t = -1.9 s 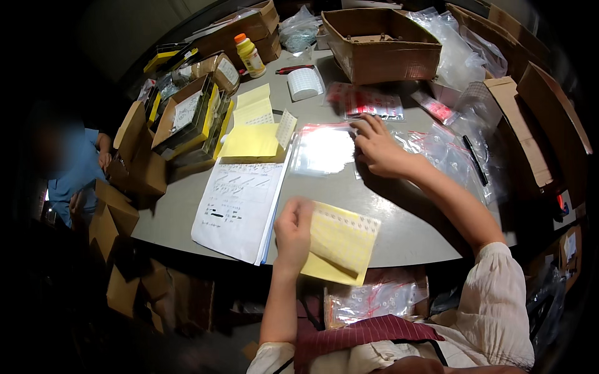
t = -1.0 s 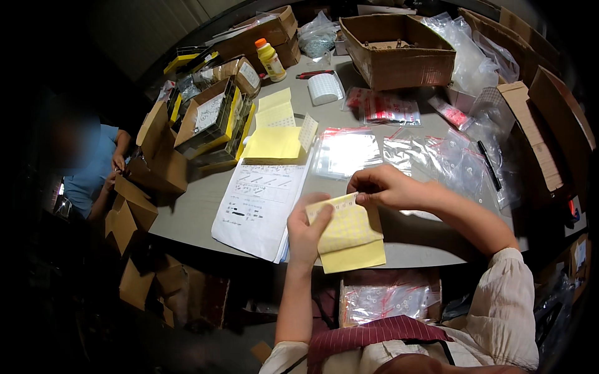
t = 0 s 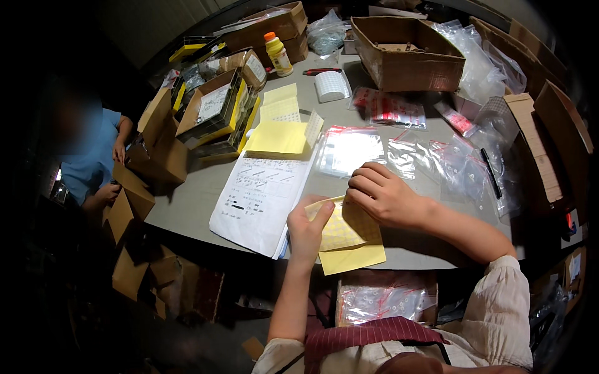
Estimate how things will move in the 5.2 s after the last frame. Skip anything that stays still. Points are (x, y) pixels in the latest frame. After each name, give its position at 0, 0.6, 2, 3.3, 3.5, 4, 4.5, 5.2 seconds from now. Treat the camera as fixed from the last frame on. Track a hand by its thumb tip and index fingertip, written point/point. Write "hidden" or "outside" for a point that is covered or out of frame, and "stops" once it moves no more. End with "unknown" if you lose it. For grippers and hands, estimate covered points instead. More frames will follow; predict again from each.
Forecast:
yellow sticker sheet: (349, 234) (352, 232) (349, 232) (356, 234) (357, 239) (358, 239) (360, 235) (369, 248)
small clear zip bag: hidden (389, 167) (402, 162) hidden hidden hidden hidden hidden
small clear zip bag: hidden hidden hidden (371, 145) (395, 154) (383, 151) (391, 152) (391, 152)
left hand: (330, 203)/(330, 204) (333, 205)/(332, 207) (326, 202)/(328, 205) (341, 204)/(337, 205) (343, 207)/(339, 208) (342, 207)/(339, 205) (342, 207)/(339, 202) (350, 218)/(350, 216)
right hand: (362, 205)/(358, 194) (395, 157)/(393, 149) (369, 196)/(360, 186) (377, 142)/(385, 133) (401, 156)/(423, 156) (403, 152)/(401, 143) (390, 181)/(395, 159) (384, 224)/(376, 201)

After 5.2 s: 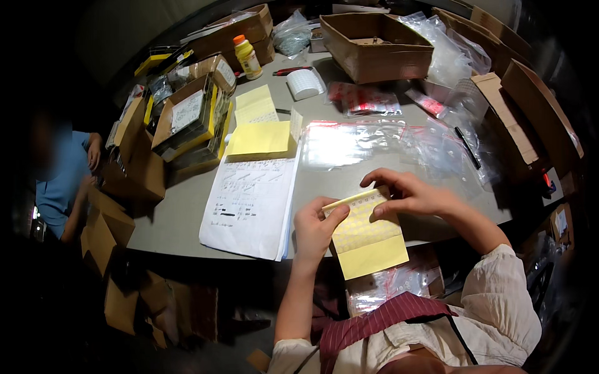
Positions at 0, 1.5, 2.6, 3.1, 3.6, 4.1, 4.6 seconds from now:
small clear zip bag: hidden hidden (352, 142) (345, 141) (374, 139) (379, 142) hidden
right hand: (379, 207)/(368, 187) (373, 202)/(371, 190) (370, 137)/(372, 130) (362, 136)/(361, 126) (389, 132)/(399, 122) (359, 200)/(357, 191) (372, 134)/(374, 137)

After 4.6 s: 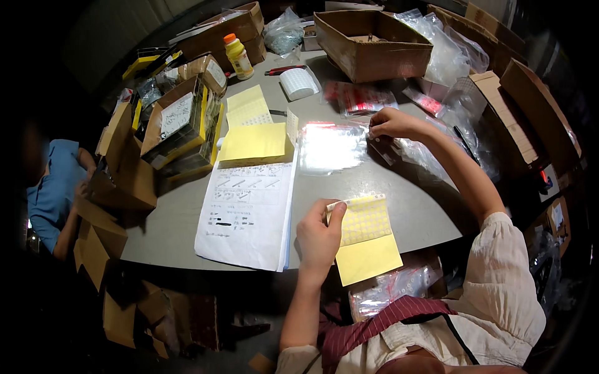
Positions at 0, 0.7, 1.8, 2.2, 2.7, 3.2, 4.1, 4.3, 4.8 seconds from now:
small clear zip bag: hidden hidden hidden (357, 144) (345, 144) (361, 144) hidden hidden hidden
left hand: (341, 204)/(338, 205) (343, 208)/(343, 193) (334, 204)/(333, 212) (340, 204)/(338, 209) (337, 204)/(338, 203) (341, 206)/(339, 206) stops
right hand: (371, 135)/(373, 138) (360, 136)/(364, 122) (358, 188)/(359, 179) (378, 140)/(383, 130) (355, 138)/(358, 125) (360, 194)/(364, 181) (366, 144)/(369, 146) (367, 142)/(372, 135) (366, 209)/(354, 194)

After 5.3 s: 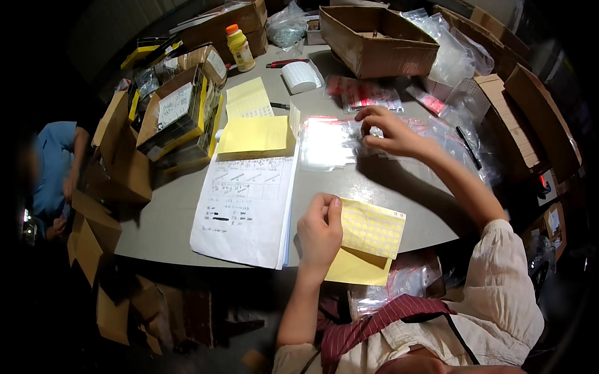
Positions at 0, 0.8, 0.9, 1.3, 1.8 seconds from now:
small clear zip bag: (351, 140) (383, 142) stops
left hand: (335, 200)/(336, 205) (330, 200)/(332, 201) (325, 200)/(325, 200) (347, 208)/(346, 203) (342, 205)/(337, 206)
right hand: (369, 142)/(368, 135) (402, 160)/(399, 143) (398, 188)/(391, 168) (386, 208)/(380, 195) (393, 206)/(385, 197)

